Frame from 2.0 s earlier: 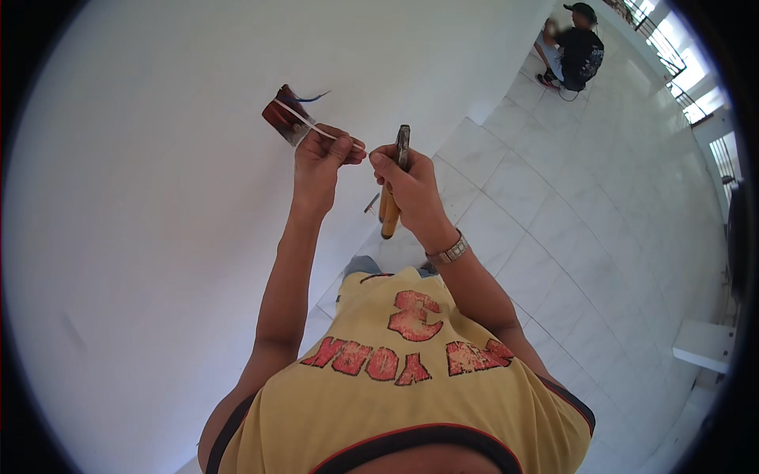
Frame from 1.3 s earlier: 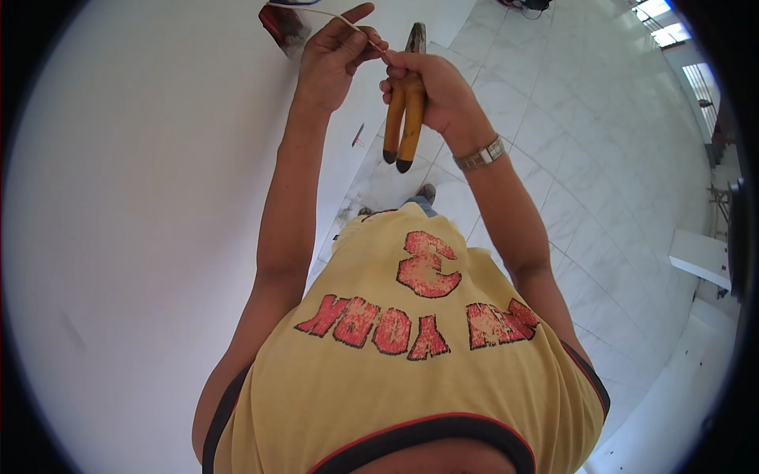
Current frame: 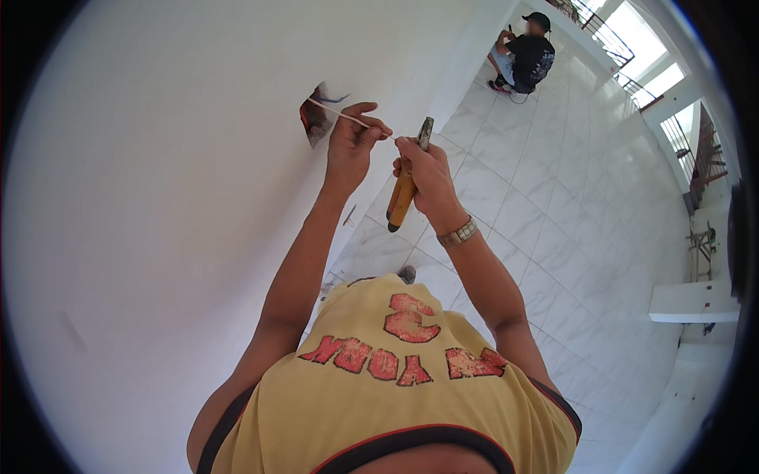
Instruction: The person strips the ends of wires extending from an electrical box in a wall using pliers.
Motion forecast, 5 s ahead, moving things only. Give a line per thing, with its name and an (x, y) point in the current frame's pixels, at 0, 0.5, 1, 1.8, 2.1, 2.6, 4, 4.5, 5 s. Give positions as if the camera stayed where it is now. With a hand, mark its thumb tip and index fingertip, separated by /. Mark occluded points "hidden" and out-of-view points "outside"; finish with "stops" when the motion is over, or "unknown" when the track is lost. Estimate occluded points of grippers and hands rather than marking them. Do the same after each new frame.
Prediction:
yellow-handled pliers: (410, 174) (427, 152) (408, 155) (426, 159) (409, 160) (403, 160) (361, 161) (371, 161) (386, 156)
white wire with stripped tip: (351, 118) (345, 127) (344, 127) (341, 127) (345, 129) (342, 128) (340, 98) (336, 103) (336, 121)
left hand: (378, 125)/(376, 108) (369, 128)/(370, 124) (372, 132)/(372, 129) (375, 134)/(369, 128) (375, 137)/(368, 133) (373, 140)/(368, 133) (360, 102)/(362, 108) (355, 107)/(355, 113) (351, 128)/(354, 121)
right hand: (403, 139)/(397, 148) (408, 145)/(410, 140) (399, 155)/(397, 145) (409, 145)/(412, 141) (393, 154)/(398, 142) (387, 154)/(392, 148) (369, 129)/(367, 137) (373, 131)/(372, 141) (376, 149)/(381, 152)

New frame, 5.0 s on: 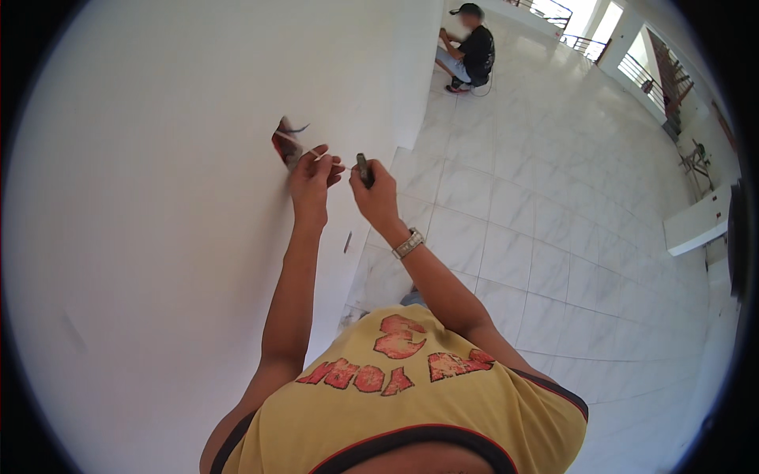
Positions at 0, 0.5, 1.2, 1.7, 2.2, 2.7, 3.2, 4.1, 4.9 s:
yellow-handled pliers: (365, 173) (405, 232) (487, 346) (466, 362) (466, 408) (444, 426) hidden hidden outside
white wire with stripped tip: (311, 152) (286, 156) (206, 215) (208, 197) (208, 197) (208, 197) (208, 197) hidden hidden
left hand: (326, 155)/(328, 148) (307, 165)/(308, 155) (235, 229)/(221, 220) (318, 273)/(320, 275) (313, 255)/(311, 258) (337, 292)/(336, 296) (414, 311)/(412, 316) (489, 421)/(490, 418) outside
right hand: (354, 169)/(360, 171) (401, 237)/(408, 237) (474, 342)/(476, 345) (457, 354)/(456, 352) (457, 407)/(459, 408) (442, 422)/(440, 425) (408, 425)/(406, 425) (447, 466)/(445, 463) outside

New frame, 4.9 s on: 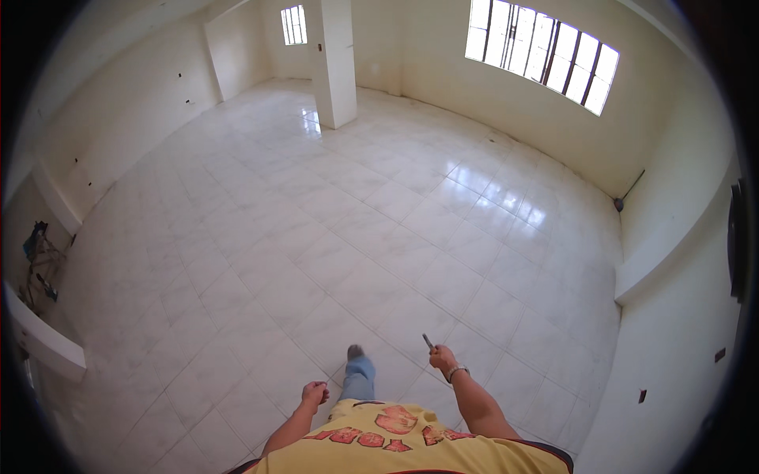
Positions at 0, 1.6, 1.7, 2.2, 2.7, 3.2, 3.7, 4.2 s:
yellow-handled pliers: (433, 348) (416, 144) (415, 137) (412, 113) (402, 96) (408, 86) (412, 78) hidden
left hand: (332, 376)/(333, 376) (343, 156)/(344, 159) (339, 135)/(340, 137) (353, 117)/(355, 120) (352, 108)/(353, 110) (345, 52)/(344, 54) stops
right hand: (440, 348)/(439, 350) (415, 146)/(416, 147) (414, 147)/(414, 148) (409, 112)/(409, 114) (402, 95)/(402, 96) (415, 96)/(416, 97) (409, 78)/(410, 79) (406, 88)/(408, 91)

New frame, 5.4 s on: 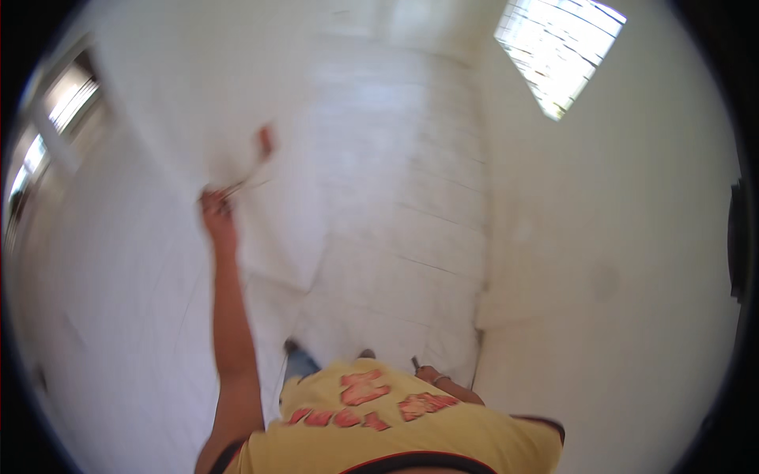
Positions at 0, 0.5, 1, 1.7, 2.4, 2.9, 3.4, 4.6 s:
yellow-handled pliers: (417, 367) (391, 359) (268, 291) (211, 206) (191, 246) (182, 229) (173, 208) (168, 138)
bunch of pale wires: (238, 185) (294, 164) (294, 164) hidden hidden hidden hidden hidden
left hand: (223, 197)/(218, 189) (290, 284)/(303, 281) (186, 262)/(191, 260) (147, 200)/(150, 201) (188, 114)/(194, 116) (200, 106)/(203, 104) (183, 110)/(186, 109) (190, 113)/(189, 111)
right hand: (422, 388)/(424, 385) (389, 376)/(390, 374) (267, 296)/(270, 298) (207, 206)/(211, 207) (188, 244)/(191, 247) (186, 222)/(190, 226) (178, 203)/(178, 205) (173, 134)/(174, 136)

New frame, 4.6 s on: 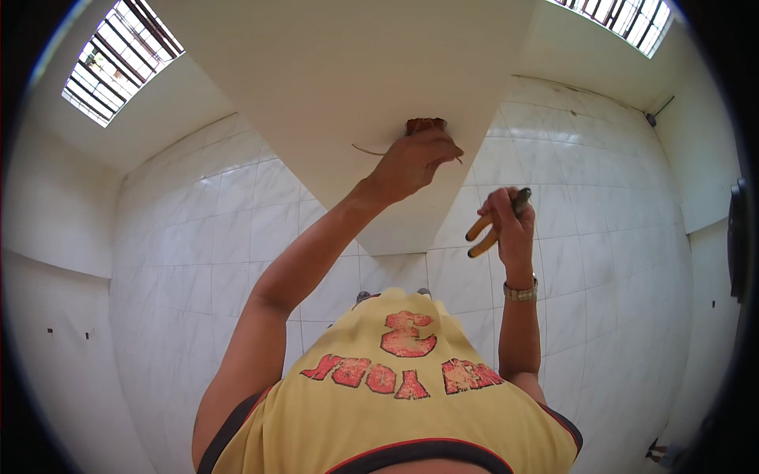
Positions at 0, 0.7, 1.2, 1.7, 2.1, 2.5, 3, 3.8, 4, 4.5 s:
yellow-handled pliers: (500, 218) (487, 168) (456, 186) (451, 237) (436, 276) (360, 263) (286, 249) (168, 266) (152, 269) (124, 273)
short white wire: (448, 147) (454, 150) (431, 147) (435, 149) (426, 127) hidden hidden hidden hidden hidden
left hand: (454, 157)/(455, 156) (445, 154)/(447, 153) (429, 154)/(443, 154) (434, 171)/(448, 160) (358, 308)/(363, 304) (240, 338)/(253, 331) (252, 345)/(256, 342) (168, 342)/(172, 345) (164, 344)/(170, 343) (127, 338)/(132, 338)
right hand: (492, 198)/(491, 197) (472, 170)/(469, 158) (444, 158)/(441, 166) (447, 202)/(447, 214) (436, 284)/(441, 283) (402, 319)/(409, 320) (289, 258)/(291, 257) (180, 259)/(182, 257) (166, 266)/(169, 265) (124, 269)/(125, 268)

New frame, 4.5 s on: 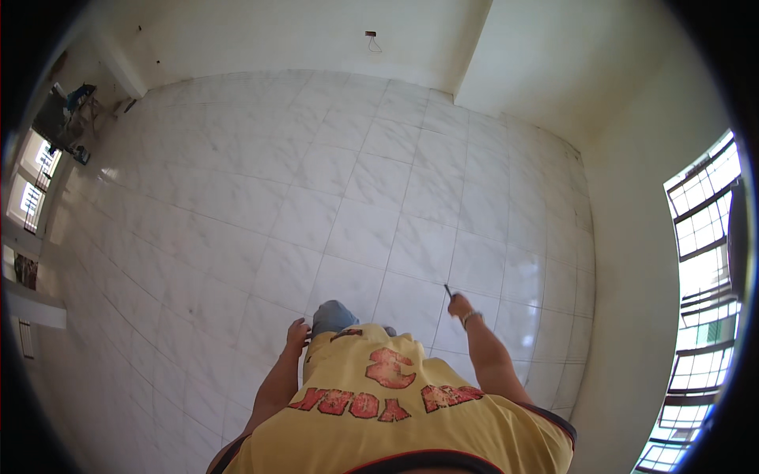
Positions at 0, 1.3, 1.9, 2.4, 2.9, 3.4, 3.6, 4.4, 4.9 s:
yellow-handled pliers: (453, 300) (404, 76) (397, 70) (393, 66) (389, 22) (379, 6) (375, 15) (341, 57) (307, 37)
left hand: (317, 322)/(319, 318) (299, 115)/(305, 125) (310, 55)/(311, 57) outside outside outside (357, 25)/(355, 29) (354, 43)/(355, 46) (368, 37)/(366, 37)
right hand: (461, 309)/(462, 307) (399, 74)/(400, 74) (381, 100)/(382, 103) (389, 65)/(389, 67) (386, 21)/(389, 22) (383, 3)/(384, 7) (379, 12)/(380, 16) (340, 55)/(343, 61) (307, 35)/(304, 40)

